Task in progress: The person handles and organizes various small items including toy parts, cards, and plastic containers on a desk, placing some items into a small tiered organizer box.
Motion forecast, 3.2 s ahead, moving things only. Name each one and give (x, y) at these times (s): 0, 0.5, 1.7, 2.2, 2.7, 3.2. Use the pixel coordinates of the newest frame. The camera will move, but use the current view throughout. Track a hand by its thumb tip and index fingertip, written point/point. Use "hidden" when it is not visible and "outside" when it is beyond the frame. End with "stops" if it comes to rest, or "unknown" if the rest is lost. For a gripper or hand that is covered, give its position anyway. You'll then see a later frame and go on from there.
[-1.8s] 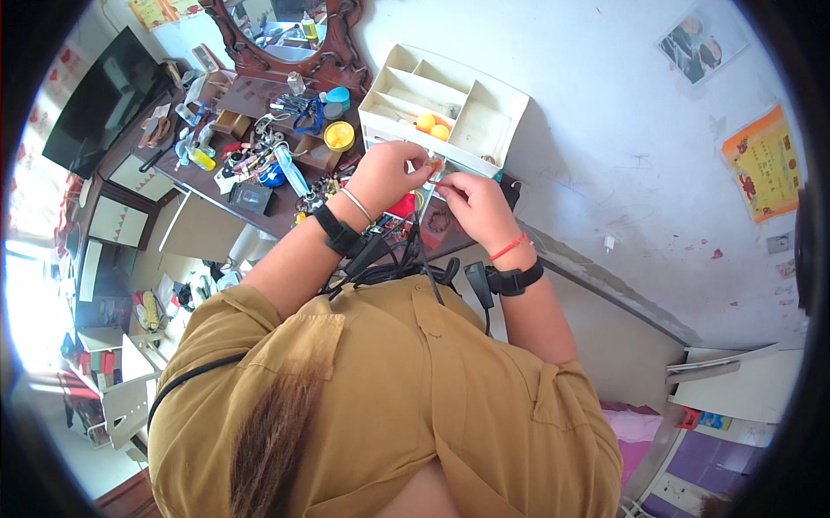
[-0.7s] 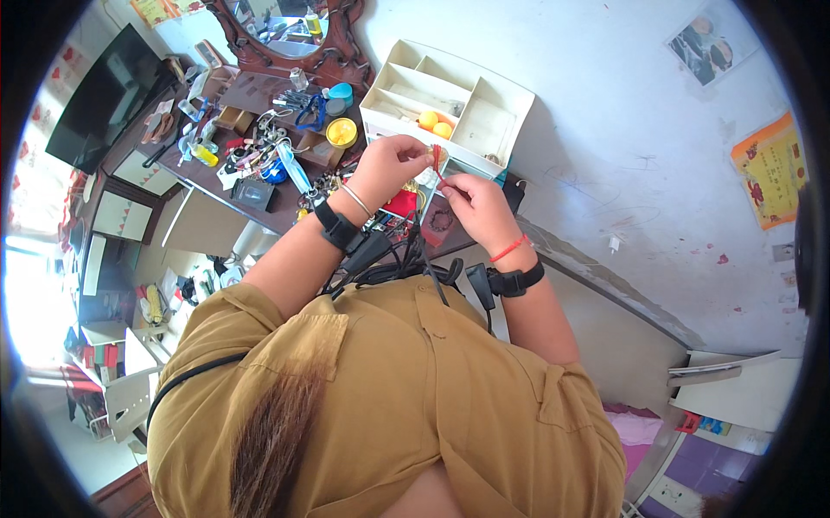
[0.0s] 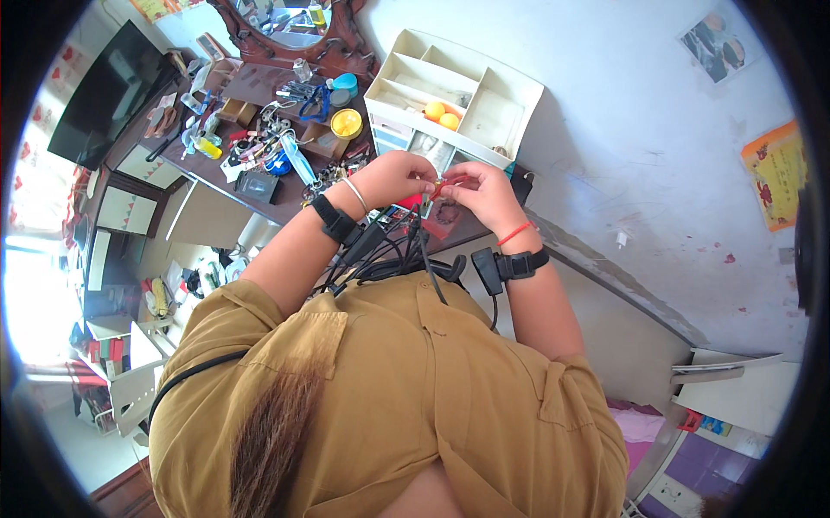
red cord bracelet with gold charm: (442, 185) (425, 178) (421, 195) stops
left hand: (432, 191)/(430, 185) (421, 184)/(418, 175) (410, 207)/(416, 199) (407, 211)/(418, 206) (405, 210)/(420, 206) (333, 167)/(342, 164)
right hand: (445, 191)/(446, 182) (427, 182)/(430, 177) (431, 196)/(430, 194) (432, 188)/(431, 188) (436, 193)/(433, 188) (490, 200)/(488, 197)

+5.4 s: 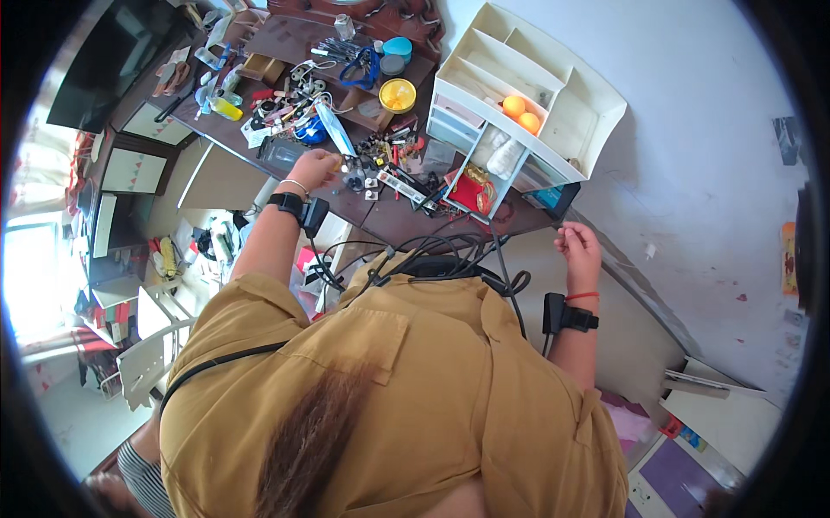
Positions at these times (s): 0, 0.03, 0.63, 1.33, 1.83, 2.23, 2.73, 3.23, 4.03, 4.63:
amber pendant on dark cord: (337, 164) (337, 163) (312, 99) (299, 70) (280, 32) (281, 25) (361, 55) (356, 34) (484, 26) (469, 53)
left hand: (338, 155)/(338, 161) (337, 154)/(337, 160) (323, 101)/(309, 99) (311, 61)/(292, 56) (301, 29)/(283, 27) (309, 23)/(296, 19) (388, 68)/(371, 44) (336, 113)/(342, 108) (362, 139)/(367, 134) (348, 133)/(341, 129)
right hand: (569, 231)/(565, 225) (570, 231)/(566, 225) (587, 237)/(582, 231) (593, 235)/(588, 229) (590, 228)/(585, 222) (559, 200)/(553, 193) (375, 105)/(381, 79) (404, 35)/(390, 45) (474, 29)/(456, 31) (477, 61)/(462, 63)

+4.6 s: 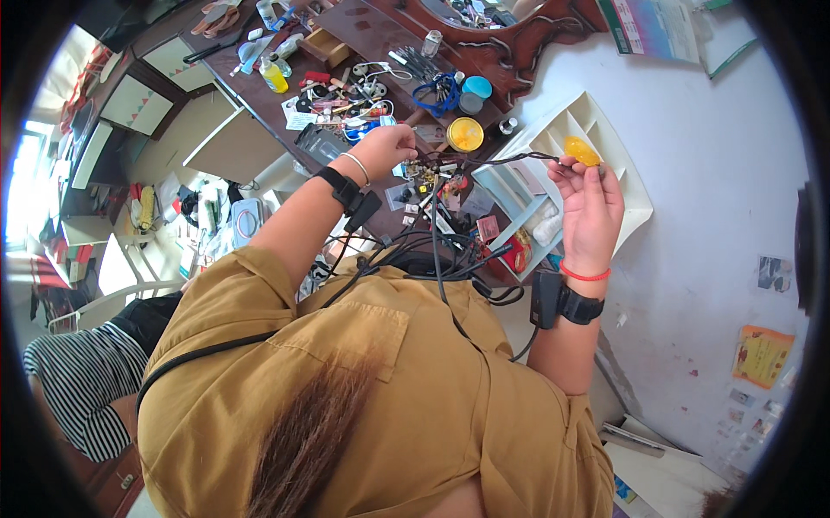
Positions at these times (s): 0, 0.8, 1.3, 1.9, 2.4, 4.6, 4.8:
amber pendant on dark cord: (582, 152) (565, 165) (567, 166) (573, 159) (538, 212) (577, 151) (564, 162)
left hand: (415, 157)/(407, 150) (426, 126)/(422, 124) (397, 163)/(390, 162) (382, 167)/(382, 159) (555, 251)/(558, 205) (567, 146)/(569, 138) (549, 151)/(550, 145)
right hand: (594, 170)/(580, 163) (578, 181)/(564, 177) (581, 185)/(568, 178) (589, 180)/(571, 174) (573, 231)/(547, 233) (576, 317)/(565, 311) (581, 315)/(575, 320)

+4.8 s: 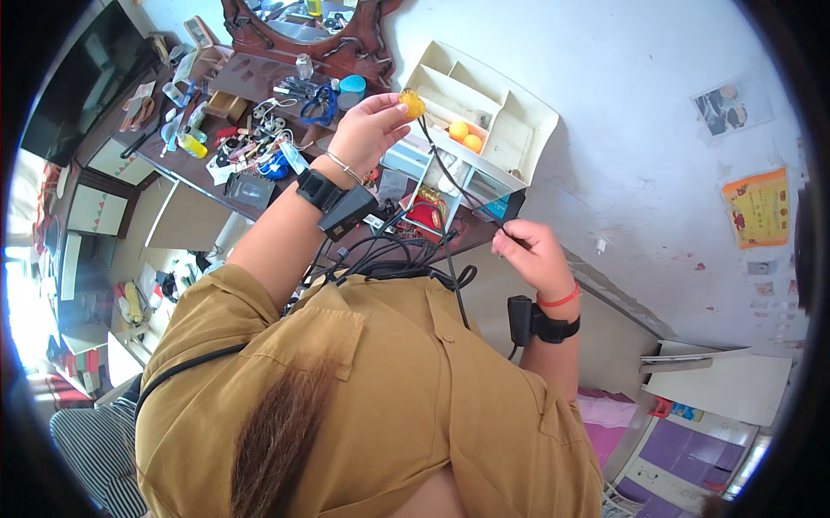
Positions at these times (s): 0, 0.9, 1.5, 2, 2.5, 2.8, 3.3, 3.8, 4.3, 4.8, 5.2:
amber pendant on dark cord: (411, 105) (409, 123) (460, 162) (454, 177) (433, 188) (427, 195) (431, 198) (424, 204) (419, 203) (420, 207) (432, 205)
left hand: (401, 105)/(404, 100) (405, 119)/(405, 115) (453, 161)/(457, 151) (445, 173)/(449, 168) (427, 196)/(424, 185) (422, 208)/(429, 196) (416, 218)/(418, 208) (424, 204)/(429, 194) (426, 191)/(428, 185) (425, 201)/(431, 188) (430, 209)/(451, 189)
right hand: (500, 239)/(501, 248) (499, 248)/(521, 250) (567, 153)/(547, 162) (451, 205)/(457, 199) (447, 204)/(452, 210) (442, 206)/(447, 211) (440, 212)/(445, 211) (441, 196)/(442, 194) (444, 183)/(445, 186) (443, 200)/(449, 189) (449, 212)/(456, 197)

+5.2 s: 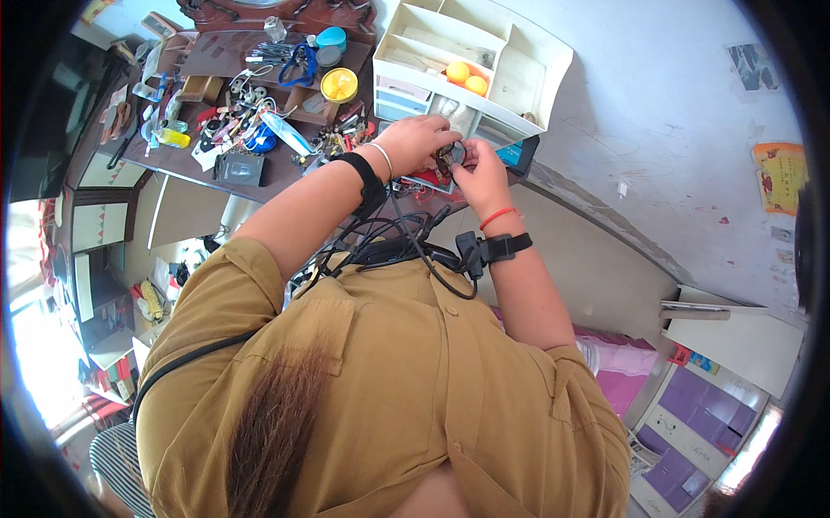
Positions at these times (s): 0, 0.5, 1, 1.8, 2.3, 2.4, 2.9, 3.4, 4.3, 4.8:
left hand: (434, 163)/(456, 139) (431, 162)/(441, 145) (432, 168)/(436, 151) (402, 191)/(402, 181) (414, 174)/(412, 168) (413, 176)/(415, 172) (411, 176)/(413, 169) (415, 176)/(423, 163) (302, 168)/(303, 168) (324, 179)/(318, 177)
right hand: (456, 164)/(463, 147) (451, 155)/(451, 145) (445, 145)/(444, 138) (433, 187)/(434, 181) (447, 173)/(448, 171) (443, 180)/(443, 178) (452, 172)/(448, 159) (448, 178)/(444, 159) (552, 183)/(544, 180) (541, 205)/(535, 202)

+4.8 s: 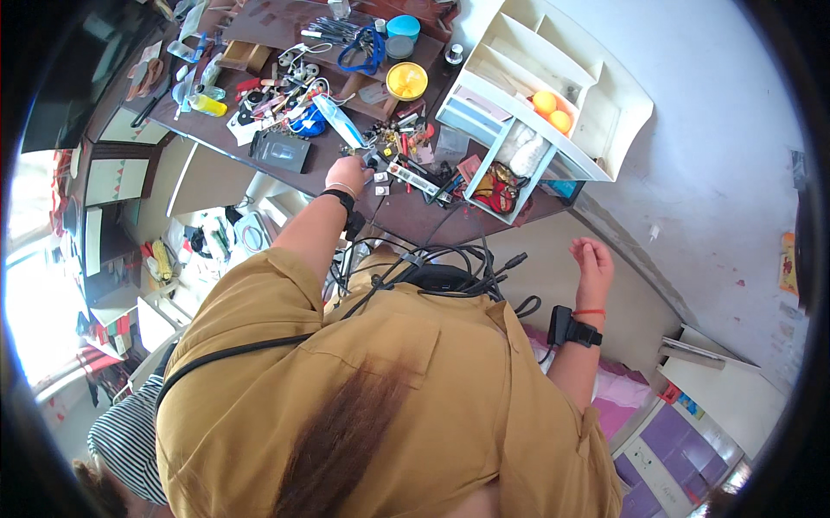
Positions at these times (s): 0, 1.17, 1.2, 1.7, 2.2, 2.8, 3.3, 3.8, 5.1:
small black bow hair clip: (368, 164) (514, 136) (519, 136) (538, 159) (491, 188) hidden hidden hidden hidden
left hand: (369, 173)/(362, 169) (498, 144)/(499, 147) (506, 145)/(507, 148) (532, 156)/(530, 146) (483, 185)/(476, 179) (396, 143)/(390, 142) (394, 166)/(389, 166) (391, 171)/(388, 171) (392, 155)/(392, 156)
right hand: (588, 245)/(582, 240) (550, 174)/(549, 162) (549, 172)/(548, 160) (548, 172)/(545, 162) (498, 195)/(505, 189) (494, 188)/(499, 182) (506, 190)/(506, 184) (490, 239)/(494, 235) (502, 242)/(502, 239)

